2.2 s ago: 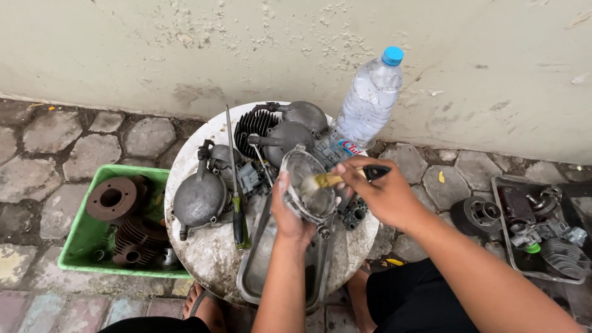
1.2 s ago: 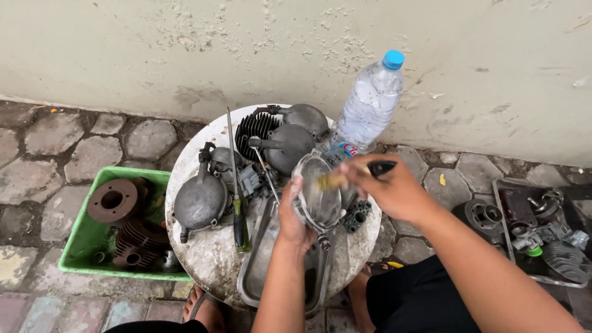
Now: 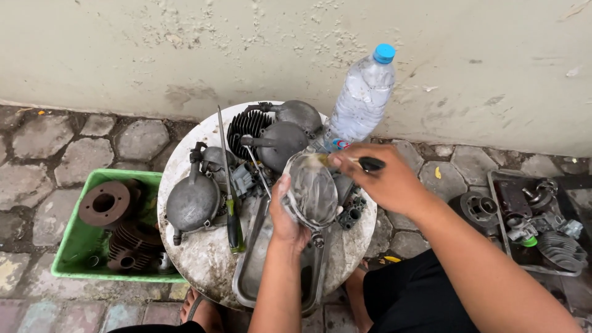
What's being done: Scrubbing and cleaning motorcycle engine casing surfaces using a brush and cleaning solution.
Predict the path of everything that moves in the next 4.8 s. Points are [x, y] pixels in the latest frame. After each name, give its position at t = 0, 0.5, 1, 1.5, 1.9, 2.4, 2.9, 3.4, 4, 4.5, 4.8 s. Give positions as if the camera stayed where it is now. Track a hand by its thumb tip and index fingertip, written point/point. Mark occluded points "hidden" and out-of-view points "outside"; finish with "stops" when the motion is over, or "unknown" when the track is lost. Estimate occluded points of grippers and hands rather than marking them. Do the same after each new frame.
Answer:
round gray metal engine cover: [312, 190] [310, 191] [307, 190] [308, 190] [310, 189] [299, 179] [272, 170] [269, 187] [249, 173] [265, 184] [266, 182]
wooden paintbrush with black tip: [346, 163] [342, 166] [340, 171] [341, 182] [346, 172] [360, 135] [385, 97] [354, 112] [362, 131] [376, 135] [340, 154]
left hand: [286, 169]/[317, 166] [286, 166]/[314, 162] [279, 173]/[312, 164] [280, 174]/[310, 167] [277, 164]/[315, 158] [274, 162]/[265, 174] [248, 159]/[245, 145] [232, 174]/[241, 160] [215, 162]/[220, 144] [245, 167]/[244, 155] [252, 171]/[249, 160]
right hand: [336, 165]/[330, 161] [337, 167]/[328, 165] [338, 175]/[325, 172] [338, 184]/[323, 187] [341, 171]/[332, 169] [355, 121]/[349, 128] [420, 79]/[389, 83] [373, 89]/[349, 99] [368, 128]/[358, 131] [386, 128]/[369, 130] [337, 156]/[323, 152]

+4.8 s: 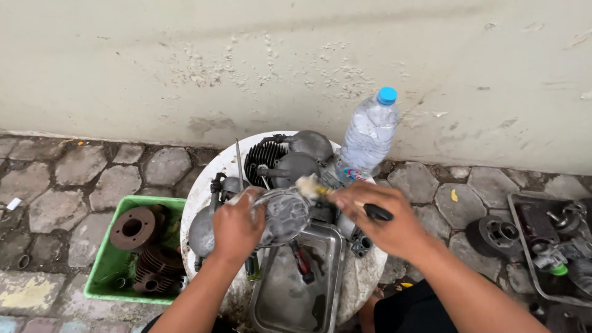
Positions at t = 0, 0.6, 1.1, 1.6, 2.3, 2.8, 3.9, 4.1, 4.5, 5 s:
round gray metal engine cover: [280, 216] [284, 216] [286, 216] [280, 213] [279, 218] [282, 223] [293, 209] [294, 212] [274, 183] [289, 202]
wooden paintbrush with black tip: [345, 200] [338, 188] [354, 177] [355, 167] [352, 176] [352, 182] [344, 208] [332, 206] [349, 172] [315, 209]
left hand: [267, 206]/[264, 196] [264, 208]/[263, 196] [277, 193]/[281, 202] [279, 185]/[288, 198] [287, 186]/[273, 191] [282, 202]/[290, 199] [270, 195]/[264, 189] [271, 197]/[266, 191] [247, 183]/[236, 185] [260, 195]/[260, 189]
right hand: [342, 201]/[329, 198] [341, 192]/[330, 191] [359, 175]/[347, 176] [368, 162]/[348, 162] [357, 175]/[340, 169] [362, 171]/[341, 172] [342, 208]/[331, 203] [325, 213]/[321, 207] [349, 165]/[338, 165] [313, 213]/[303, 212]

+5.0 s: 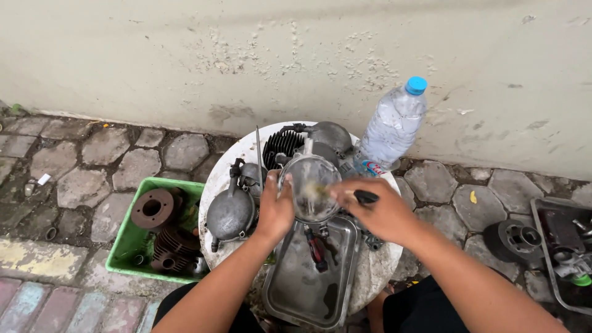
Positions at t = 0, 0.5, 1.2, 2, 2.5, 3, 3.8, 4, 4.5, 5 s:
round gray metal engine cover: [311, 188] [325, 196] [326, 199] [325, 199] [325, 198] [322, 196] [318, 196] [318, 194] [326, 196] [320, 191]
wooden paintbrush with black tip: [340, 193] [348, 186] [347, 192] [353, 202] [341, 222] [338, 222] [328, 232] [341, 206] [358, 191] [354, 190]
left hand: [284, 178]/[282, 173] [303, 180]/[303, 174] [306, 183]/[302, 173] [306, 181]/[306, 170] [307, 185]/[306, 172] [301, 184]/[301, 175] [297, 186]/[300, 181] [298, 180]/[301, 176] [308, 182]/[310, 175] [301, 177]/[301, 167]
right hand: [338, 197]/[328, 195] [346, 191]/[334, 187] [337, 198]/[329, 191] [345, 204]/[335, 207] [334, 227]/[323, 225] [330, 227]/[317, 227] [325, 238]/[306, 232] [345, 215]/[331, 212] [352, 196]/[343, 188] [351, 197]/[346, 190]

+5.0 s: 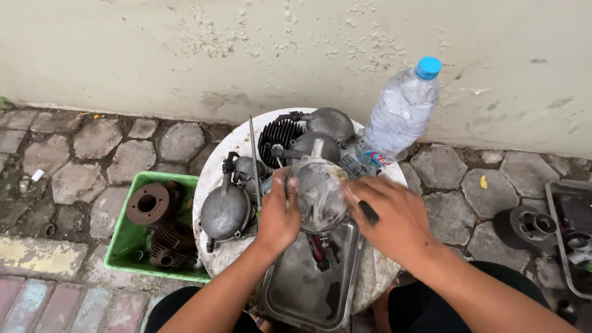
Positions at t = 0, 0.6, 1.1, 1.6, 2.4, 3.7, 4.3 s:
round gray metal engine cover: [317, 194] [313, 199] [313, 202] [314, 200] [317, 198] [326, 209] [324, 210]
wooden paintbrush with black tip: [355, 195] [329, 227] [339, 217] [343, 211] [356, 200] [357, 207] [353, 208]
left hand: [295, 180]/[296, 167] [287, 187]/[289, 172] [289, 189]/[290, 175] [287, 187]/[289, 173] [293, 186]/[295, 169] [292, 187]/[299, 181] [296, 194]/[303, 184]
right hand: [352, 204]/[346, 195] [325, 246]/[319, 242] [338, 225]/[326, 223] [343, 222]/[329, 211] [358, 208]/[356, 196] [352, 216]/[352, 213] [347, 216]/[336, 213]

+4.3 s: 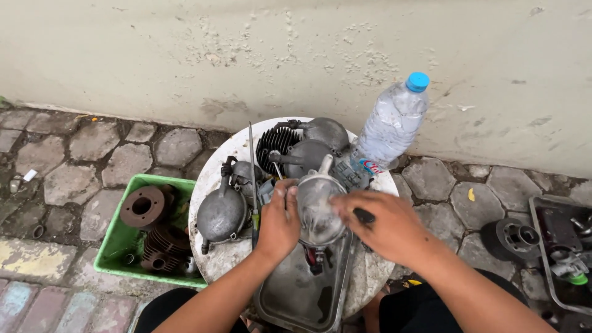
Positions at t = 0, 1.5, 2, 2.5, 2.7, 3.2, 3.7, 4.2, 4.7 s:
round gray metal engine cover: [320, 209] [302, 199] [309, 226] [294, 239] [289, 233] [270, 220] [300, 216] [301, 203] [302, 200]
wooden paintbrush with black tip: [347, 207] [379, 156] [366, 167] [341, 177] [338, 175] [346, 168] [346, 247] [349, 236] [356, 222]
left hand: [294, 193]/[301, 185] [263, 182]/[275, 178] [309, 211]/[321, 198] [265, 202]/[312, 206] [225, 212]/[282, 205] [230, 210]/[265, 210] [267, 207]/[275, 206] [272, 198]/[281, 192] [268, 198]/[272, 194]
right hand: [341, 213]/[331, 212] [379, 162]/[365, 150] [343, 183]/[358, 176] [320, 171]/[328, 178] [316, 170]/[328, 172] [325, 175]/[332, 180] [348, 246]/[335, 237] [354, 243]/[343, 240] [357, 223]/[354, 232]

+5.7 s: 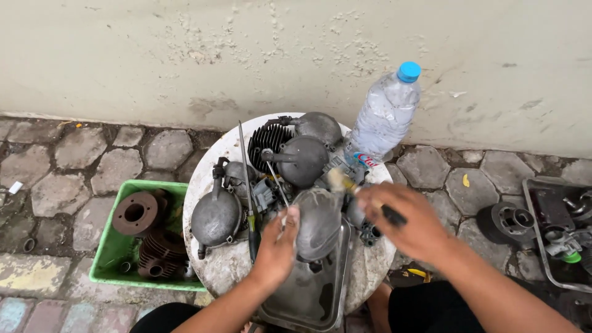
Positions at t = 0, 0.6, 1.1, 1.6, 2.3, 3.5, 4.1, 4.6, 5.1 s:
round gray metal engine cover: [316, 224] [316, 230] [311, 220] [306, 211] [292, 201] [304, 211] stops
wooden paintbrush with black tip: [366, 198] [346, 220] [338, 237] [369, 235] [379, 202] [391, 171] [353, 223] [356, 214] [355, 214]
left hand: [293, 208]/[315, 213] [284, 212]/[318, 223] [267, 204]/[309, 220] [277, 198]/[293, 197] [250, 198]/[283, 190] [269, 204]/[279, 204] [286, 210]/[274, 200] [288, 212]/[298, 217] [290, 220]/[298, 226]
right hand: [364, 212]/[361, 206] [347, 240]/[334, 220] [338, 247]/[323, 236] [363, 235]/[353, 240] [370, 210]/[364, 202] [390, 177]/[378, 169] [356, 238]/[348, 240] [356, 227]/[342, 213] [354, 227]/[337, 213]

